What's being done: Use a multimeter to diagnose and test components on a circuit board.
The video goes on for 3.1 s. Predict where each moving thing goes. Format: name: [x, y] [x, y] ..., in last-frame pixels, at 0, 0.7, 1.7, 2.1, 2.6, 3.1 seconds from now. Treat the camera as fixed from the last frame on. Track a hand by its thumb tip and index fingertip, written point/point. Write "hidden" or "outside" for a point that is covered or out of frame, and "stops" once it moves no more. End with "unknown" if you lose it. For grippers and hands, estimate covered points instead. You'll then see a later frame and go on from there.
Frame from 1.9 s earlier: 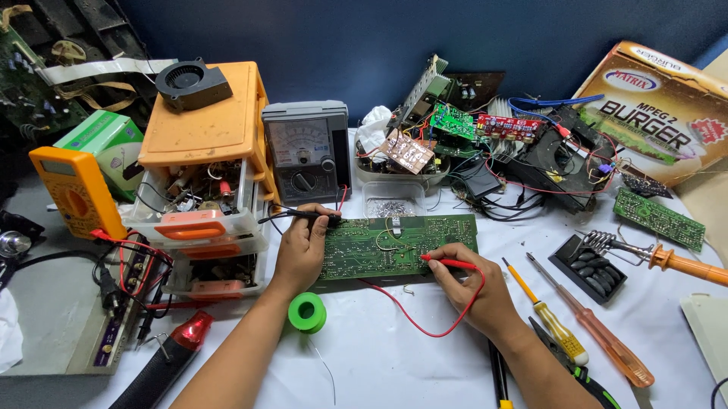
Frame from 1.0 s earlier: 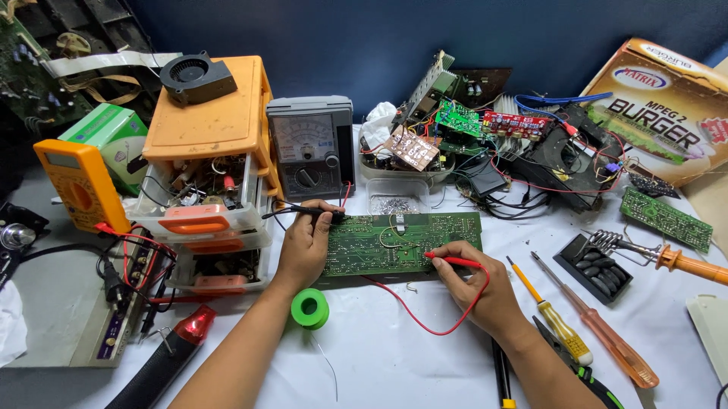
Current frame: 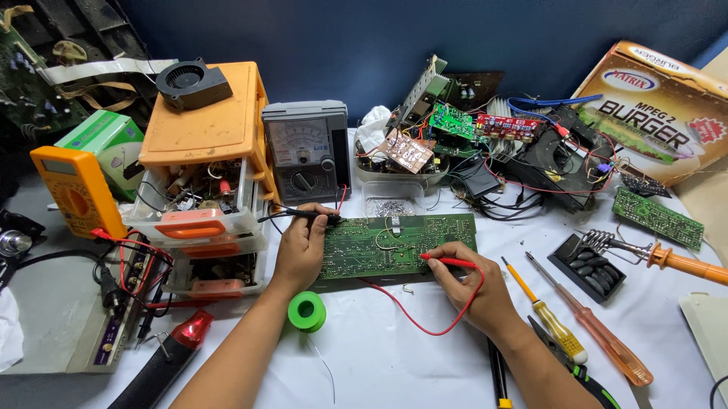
red multimeter probe: [449, 261] [450, 261] [449, 261] [455, 257] [465, 252] [461, 255]
right hand: [433, 266]/[429, 261] [433, 265]/[430, 261] [433, 263]/[428, 259] [437, 259]/[435, 253] [447, 254]/[444, 249] [443, 255]/[440, 250]

